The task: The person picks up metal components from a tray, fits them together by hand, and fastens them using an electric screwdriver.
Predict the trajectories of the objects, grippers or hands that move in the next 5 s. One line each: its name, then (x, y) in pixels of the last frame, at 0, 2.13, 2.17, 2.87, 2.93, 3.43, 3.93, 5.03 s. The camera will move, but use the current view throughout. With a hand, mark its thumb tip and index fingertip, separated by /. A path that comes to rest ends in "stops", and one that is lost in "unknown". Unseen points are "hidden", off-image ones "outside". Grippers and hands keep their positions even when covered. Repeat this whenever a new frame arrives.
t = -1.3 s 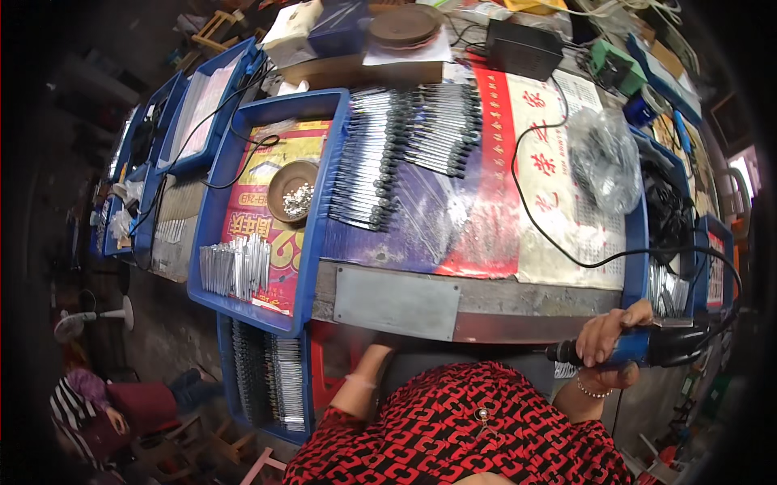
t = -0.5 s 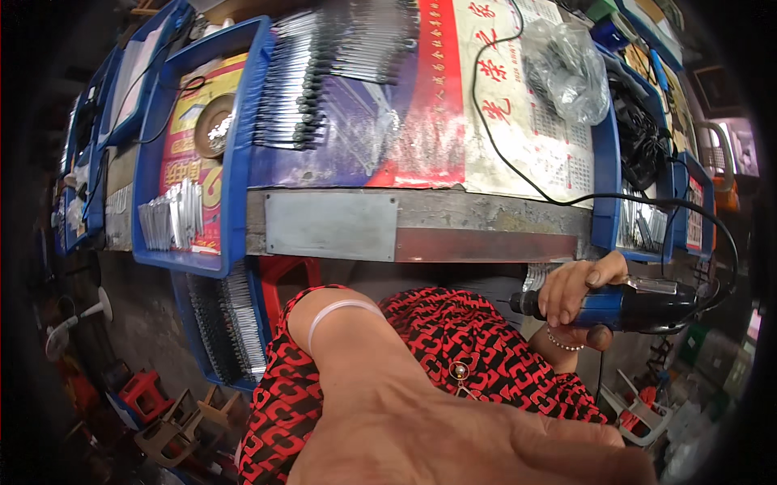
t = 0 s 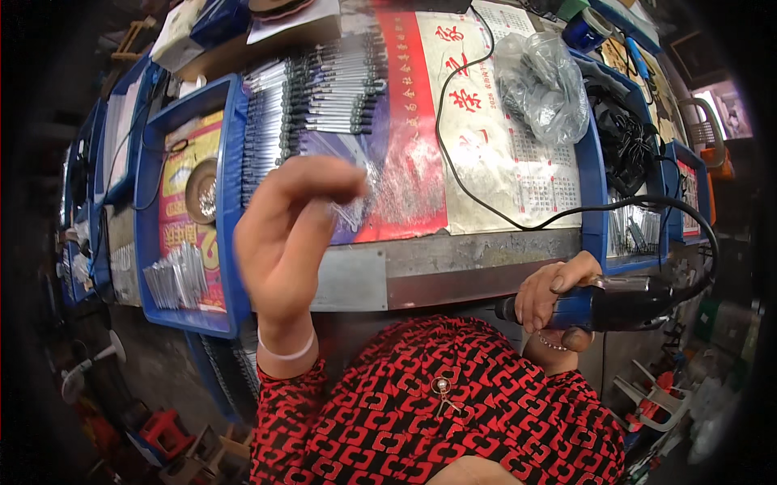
blue and black electric screwdriver: (589, 306) (475, 184) (474, 182) (482, 218) (483, 221) (511, 274) (536, 299) hidden
metal drawing compass: hidden (381, 271) (381, 270) (391, 245) (391, 245) (388, 254) hidden hidden
left hand: (330, 209)/(343, 188) (382, 275)/(385, 268) (381, 274)/(385, 267) (386, 220)/(405, 225) (386, 220)/(404, 228) (377, 228)/(398, 237) (365, 267)/(366, 247) (415, 241)/(418, 237)
right hand: (578, 355)/(571, 284) (446, 183)/(473, 127) (442, 181)/(469, 126) (493, 258)/(498, 152) (493, 263)/(501, 155) (516, 331)/(545, 203) (441, 320)/(482, 229) (414, 309)/(453, 248)

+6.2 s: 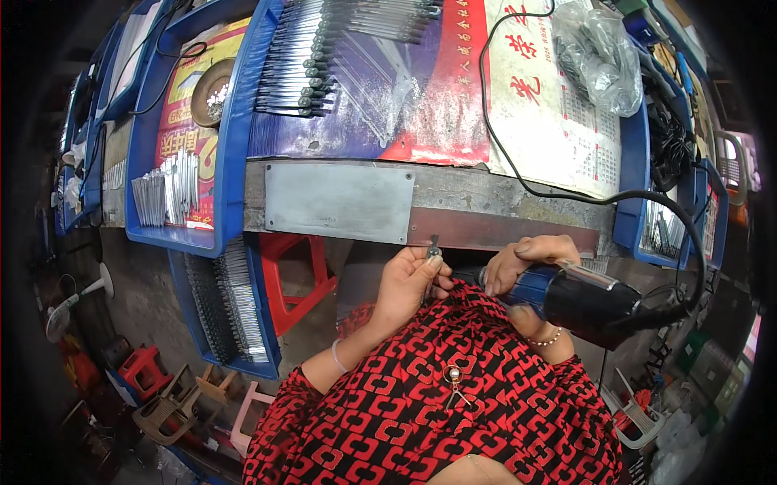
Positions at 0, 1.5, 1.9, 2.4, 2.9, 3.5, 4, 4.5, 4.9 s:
blue and black electric screwdriver: (549, 291) (542, 306) (497, 321) (483, 320) (483, 314) (480, 321) (482, 319) (479, 319) (469, 318)
metal drawing compass: (432, 257) (443, 252) (445, 253) (445, 252) (448, 253) (448, 254) (448, 254) (448, 253) (454, 255)
left hand: (434, 258)/(436, 256) (447, 258)/(459, 262) (450, 259)/(460, 266) (451, 258)/(457, 270) (451, 259)/(457, 275) (451, 258)/(458, 274) (452, 259)/(457, 275) (452, 259)/(457, 276) (455, 263)/(464, 271)
right hand: (500, 311)/(526, 248) (513, 355)/(540, 265) (495, 324)/(496, 300) (478, 320)/(481, 299) (479, 327)/(478, 294) (470, 341)/(477, 301) (476, 333)/(479, 302) (475, 327)/(472, 303) (455, 324)/(459, 299)

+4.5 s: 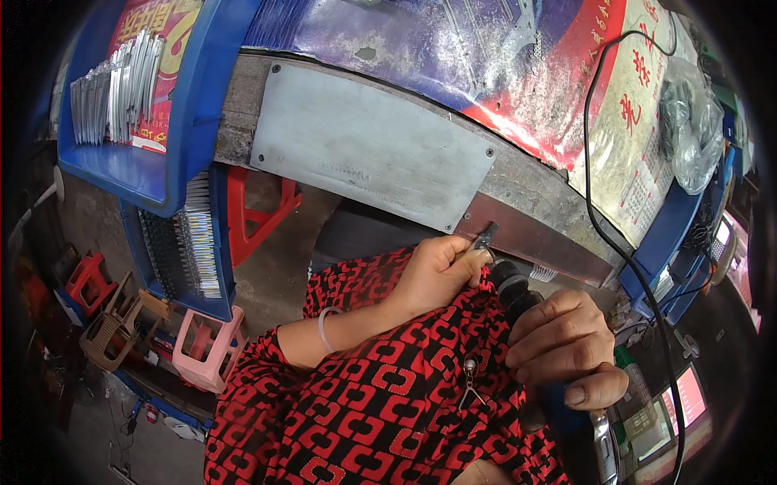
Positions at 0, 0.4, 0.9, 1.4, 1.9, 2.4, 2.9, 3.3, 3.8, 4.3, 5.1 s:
blue and black electric screwdriver: (562, 403) (557, 403) (558, 400) (573, 397) (563, 398) (575, 385) (545, 176) (562, 185) stops
metal drawing compass: (481, 242) (483, 244) (483, 245) (481, 242) (482, 242) (476, 239) (490, 252) (496, 232) (467, 244) (467, 244) (467, 253)
left hand: (486, 253)/(483, 271) (484, 255)/(487, 263) (487, 255)/(477, 278) (483, 254)/(487, 264) (486, 253)/(486, 267) (482, 248)/(484, 262) (481, 268)/(490, 253) (495, 246)/(504, 237) (464, 256)/(469, 250) (467, 248)/(475, 235) (458, 258)/(467, 240)
right hand: (555, 408)/(568, 393) (539, 403)/(555, 383) (544, 387)/(555, 373) (542, 416)/(587, 381) (546, 389)/(559, 371) (536, 410)/(588, 360) (525, 193)/(564, 149) (472, 274)/(476, 271) (446, 279)/(450, 279) (450, 274)/(448, 283) (446, 282)/(440, 291)

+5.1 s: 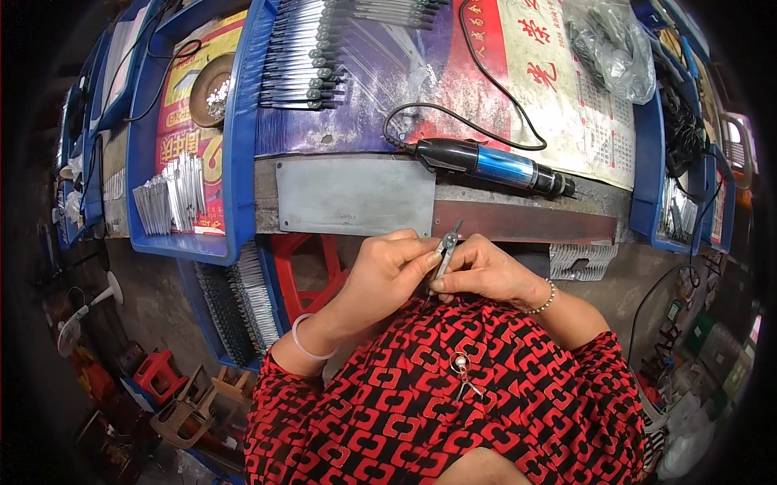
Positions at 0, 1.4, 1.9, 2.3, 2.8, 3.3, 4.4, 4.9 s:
blue and black electric screwdriver: (495, 166) (599, 248) (531, 334) (519, 331) (503, 327) (515, 331) (538, 226) (534, 226)
metal drawing compass: (446, 252) (461, 246) (465, 243) (465, 244) (468, 246) (465, 245) (462, 252) (472, 265)
left hand: (436, 256)/(442, 242) (465, 255)/(474, 259) (470, 250)/(473, 270) (470, 251)/(474, 270) (473, 253)/(474, 272) (472, 251)/(475, 270) (465, 261)/(460, 238) (460, 280)/(462, 257)
right hand: (438, 281)/(438, 291) (564, 274)/(602, 182) (507, 372)/(548, 309) (499, 370)/(527, 314) (473, 348)/(509, 300) (493, 366)/(526, 311) (503, 259)/(502, 206) (503, 264)/(492, 218)

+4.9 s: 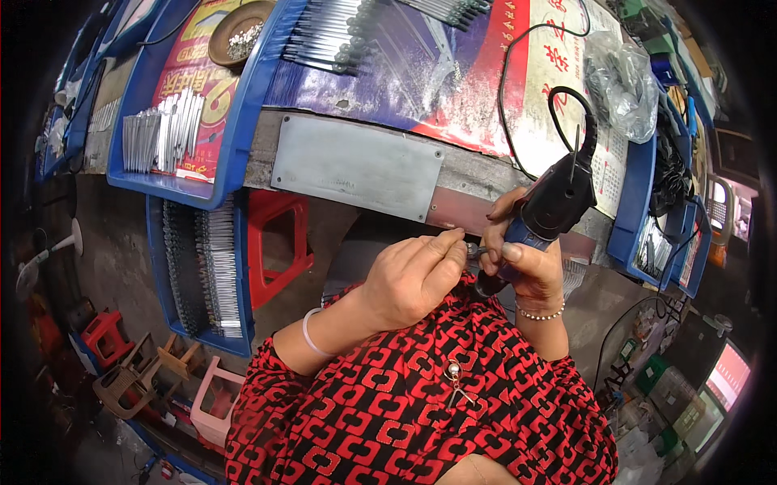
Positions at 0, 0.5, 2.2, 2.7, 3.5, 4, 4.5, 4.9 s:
blue and black electric screwdriver: (537, 223) (530, 223) (628, 227) (623, 251) (654, 207) (577, 90) (633, 125) (679, 208)
metal drawing compass: hidden hidden outside (447, 3) (510, 119) (456, 115) (454, 97) (462, 105)
left hand: (454, 267)/(463, 242) (450, 258)/(458, 237) (244, 258)/(244, 257) (447, 47)/(457, 22) (480, 158)/(474, 153) (440, 154)/(444, 151) (452, 110)/(472, 123) (455, 119)/(471, 139)
right hand: (507, 252)/(497, 210) (492, 253)/(487, 215) (576, 242)/(584, 181) (594, 264)/(606, 219) (658, 200)/(673, 172) (537, 64)/(566, 43) (637, 133)/(651, 88) (696, 248)/(710, 177)

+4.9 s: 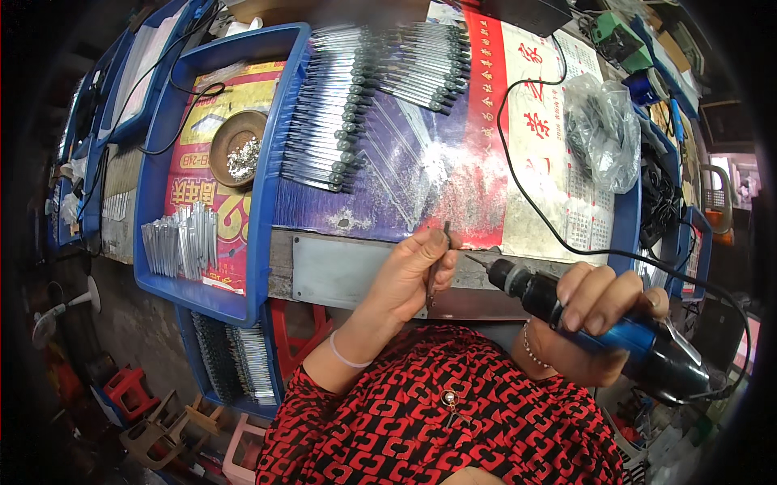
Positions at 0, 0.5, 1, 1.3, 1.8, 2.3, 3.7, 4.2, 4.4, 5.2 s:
blue and black electric screwdriver: (613, 333) (625, 364) (621, 349) (521, 174) (472, 119) (606, 298) (630, 384) (607, 378) (611, 376) (599, 411)
metal drawing compass: (436, 264) (481, 283) (473, 287) (442, 282) (418, 274) (480, 297) (494, 293) (515, 325) (531, 340) (502, 334)
left hand: (439, 233)/(455, 245) (437, 269)/(461, 282) (430, 264)/(454, 269) (411, 263)/(435, 265) (379, 260)/(409, 268) (419, 276)/(436, 277) (441, 265)/(456, 281) (439, 308)/(461, 320) (458, 318)/(476, 329) (465, 302)/(483, 318)
right hand: (619, 369)/(657, 292) (619, 403)/(662, 337) (605, 377)/(657, 315) (469, 151)/(507, 114) (417, 116)/(451, 85) (557, 278)/(602, 240) (589, 411)/(638, 359) (566, 388)/(614, 345) (577, 391)/(620, 346) (584, 449)/(630, 400)

